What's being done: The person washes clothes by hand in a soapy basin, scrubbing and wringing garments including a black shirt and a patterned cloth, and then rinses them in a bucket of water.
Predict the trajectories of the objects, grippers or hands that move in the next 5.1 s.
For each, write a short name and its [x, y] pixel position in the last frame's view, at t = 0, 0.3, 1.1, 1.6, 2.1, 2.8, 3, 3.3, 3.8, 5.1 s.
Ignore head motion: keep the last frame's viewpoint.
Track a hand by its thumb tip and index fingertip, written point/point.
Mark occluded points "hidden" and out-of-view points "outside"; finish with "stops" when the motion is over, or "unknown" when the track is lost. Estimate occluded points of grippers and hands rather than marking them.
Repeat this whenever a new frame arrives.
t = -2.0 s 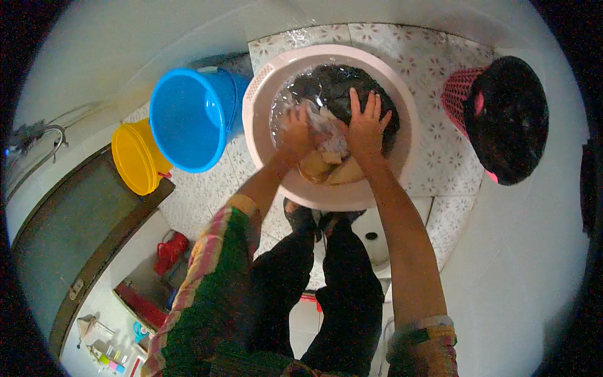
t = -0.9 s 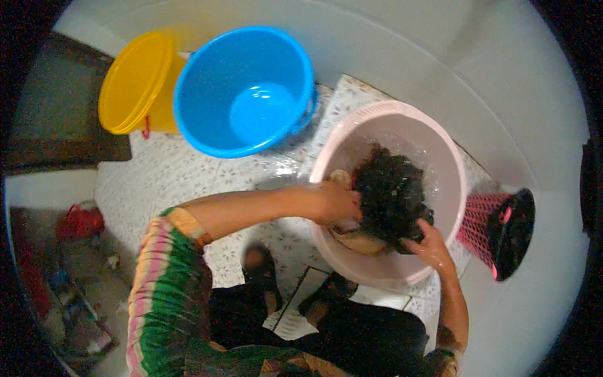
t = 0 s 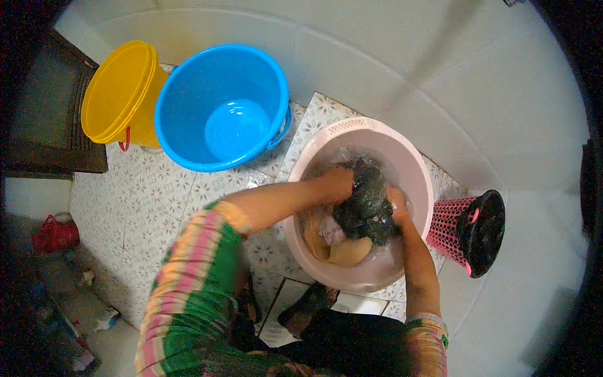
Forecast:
yellow plastic bucket: [124, 94] [124, 94] [124, 94] [124, 94] [124, 98] [136, 126] [138, 149] [144, 181] [141, 185] [141, 185]
black shirt: [367, 201] [363, 190] [362, 186] [363, 190] [364, 188] [369, 196] [371, 195] [392, 194] [378, 193] [382, 253]
small pale lavender garment: [330, 229] [330, 229] [330, 229] [330, 229] [330, 229] [330, 229] [330, 229] [330, 229] [330, 229] [423, 182]
left hand: [343, 192]/[344, 186] [288, 209]/[302, 194] [234, 173]/[241, 170] [279, 191]/[290, 182] [140, 113]/[130, 104] [127, 165]/[123, 164] [129, 198]/[122, 193] [136, 239]/[129, 232] [308, 230]/[329, 214] [445, 168]/[447, 155]
right hand: [379, 194]/[378, 192] [390, 189]/[389, 183] [355, 179]/[360, 167] [381, 200]/[371, 197] [387, 179]/[390, 175] [385, 180]/[389, 175] [383, 177]/[388, 172] [362, 189]/[375, 169] [381, 167]/[386, 157] [326, 218]/[332, 207]

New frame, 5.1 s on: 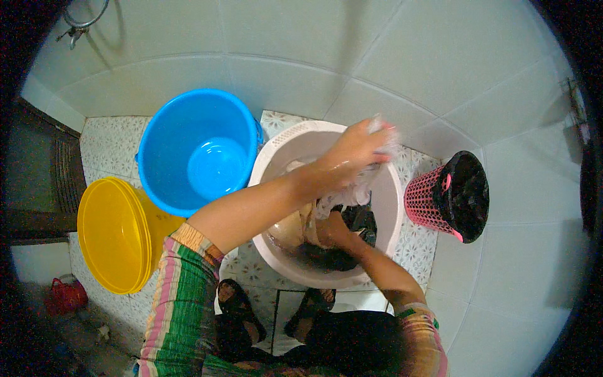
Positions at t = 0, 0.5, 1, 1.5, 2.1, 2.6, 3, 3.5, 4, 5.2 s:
blue plastic bucket: [200, 153] [200, 153] [200, 153] [200, 153] [200, 153] [200, 153] [200, 153] [200, 153] [200, 153] [193, 139]
black shirt: [344, 240] [357, 214] stops
small pale lavender garment: [367, 165] [329, 173] [329, 173] [332, 163] [318, 169] [311, 182] [347, 194] [328, 173] [324, 174] [332, 197]
beige bra: [294, 227] [310, 237] [315, 253] [324, 250] [315, 251] stops
left hand: [390, 146]/[392, 133] [303, 214]/[307, 200] [315, 254]/[314, 253] [293, 244]/[292, 241] [304, 183]/[306, 168] [313, 183]/[313, 178] [397, 209]/[397, 194] [323, 177]/[320, 156] [329, 171]/[322, 160] [194, 198]/[200, 179]
right hand: [300, 224]/[304, 212] [331, 228]/[325, 225] [315, 201]/[317, 194] [342, 161]/[345, 161] [333, 184]/[335, 179] [352, 180]/[350, 182] [350, 168]/[338, 166] [333, 178]/[337, 168] [328, 176]/[329, 169] [396, 210]/[402, 196]

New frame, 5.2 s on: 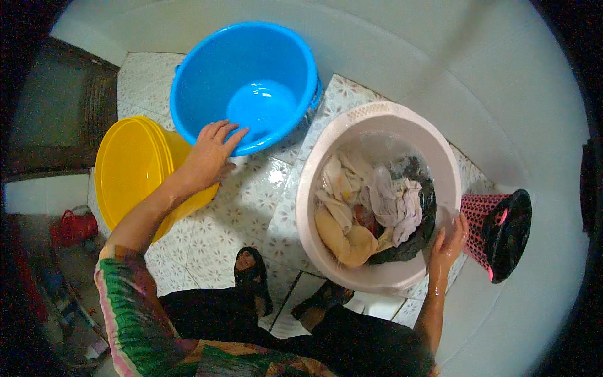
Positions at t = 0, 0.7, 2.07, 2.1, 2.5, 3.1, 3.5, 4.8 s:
pale pink wash basin: [379, 197] [380, 188] [383, 180] stops
small pale lavender garment: [396, 203] [396, 203] [397, 147] [390, 148] [380, 149] [430, 181] [401, 153] [403, 165]
left hand: [234, 156]/[247, 136] [302, 186]/[296, 173] [377, 126]/[375, 118] [376, 129]/[374, 120] [383, 146]/[381, 135] [442, 198]/[443, 185] [385, 134]/[389, 123] [369, 140]/[379, 122]
right hand: [447, 228]/[458, 216] [435, 250]/[425, 237] [417, 157]/[415, 147] [411, 155]/[409, 147] [373, 144]/[379, 133] [403, 168]/[405, 161] [409, 156]/[418, 142] [431, 173]/[441, 159]

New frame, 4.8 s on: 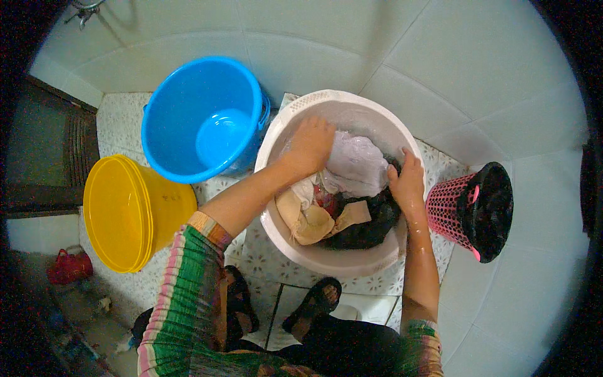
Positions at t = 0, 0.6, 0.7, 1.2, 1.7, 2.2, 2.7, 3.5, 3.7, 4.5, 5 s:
small pale lavender garment: [356, 164] [347, 165] [355, 155] [385, 180] [350, 147] [350, 147] [357, 165] [338, 158] [347, 145] [357, 164] [379, 144]
left hand: [323, 148]/[329, 129] [343, 141]/[344, 133] [357, 146]/[352, 136] [390, 177]/[386, 164] [339, 153]/[342, 140] [349, 152]/[348, 138] [329, 147]/[329, 136] [337, 166]/[336, 160] [346, 152]/[348, 141] [346, 158]/[345, 151] [374, 109]/[375, 108]
right hand: [389, 167]/[398, 152] [334, 159]/[337, 152] [354, 157]/[354, 150] [381, 166]/[377, 157] [346, 167]/[351, 153] [346, 157]/[348, 148] [383, 156]/[373, 151] [339, 166]/[342, 150] [345, 160]/[353, 143] [366, 158]/[364, 156] [389, 120]/[377, 116]

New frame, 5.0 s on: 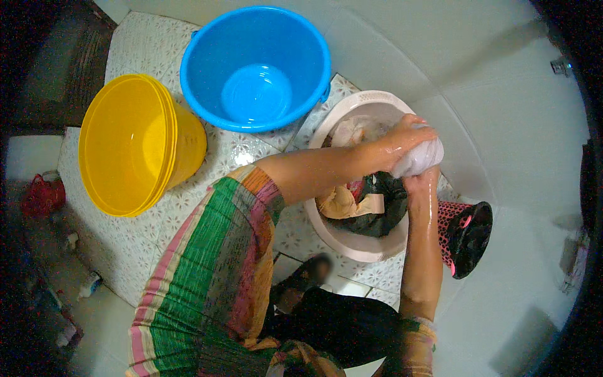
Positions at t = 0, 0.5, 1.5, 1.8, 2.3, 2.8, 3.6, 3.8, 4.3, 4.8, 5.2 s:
small pale lavender garment: [418, 157] [419, 169] [381, 185] [380, 186] [417, 176] [442, 156] [352, 206] [342, 210] [389, 158] [152, 153] [152, 153]
white towel with leaf pattern: [358, 134] [358, 134] [358, 134] [358, 134] [358, 134] [358, 134] [358, 134] [358, 134] [358, 134] [358, 134] [366, 148]
left hand: [434, 133]/[429, 129] [429, 143]/[431, 140] [407, 154]/[410, 159] [404, 159]/[408, 155] [436, 157]/[436, 132] [443, 122]/[451, 127] [361, 207]/[365, 206] [357, 210]/[358, 208] [377, 172]/[375, 177] [367, 178]/[374, 169] [353, 145]/[364, 137]
right hand: [430, 141]/[420, 133] [423, 168]/[402, 153] [383, 170]/[375, 168] [384, 173]/[385, 157] [433, 153]/[422, 142] [452, 149]/[448, 146] [349, 203]/[348, 199] [342, 209]/[341, 204] [368, 160]/[368, 158] [235, 112]/[228, 82] [368, 181]/[378, 171]

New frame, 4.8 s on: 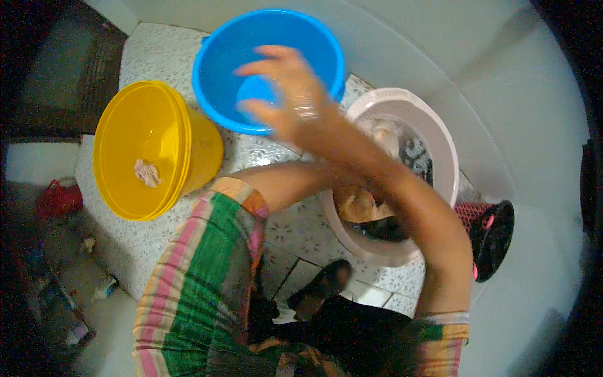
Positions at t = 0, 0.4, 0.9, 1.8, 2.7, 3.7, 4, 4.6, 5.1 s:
white towel with leaf pattern: [382, 138] [385, 146] [489, 194] [395, 150] [432, 171] [436, 160] [471, 152] [401, 156] [383, 151]
left hand: [389, 180]/[396, 170] [375, 146]/[385, 138] [487, 186]/[483, 177] [386, 159]/[387, 146] [414, 183]/[411, 172] [416, 92]/[413, 103] [471, 53]/[463, 30] [387, 147]/[386, 138] [384, 147]/[384, 140]
right hand: [254, 107]/[247, 76] [390, 183]/[400, 173] [426, 176]/[430, 164] [388, 159]/[393, 147] [423, 182]/[424, 161] [492, 194]/[492, 188] [551, 212]/[555, 209] [395, 152]/[398, 147] [383, 144]/[386, 139]

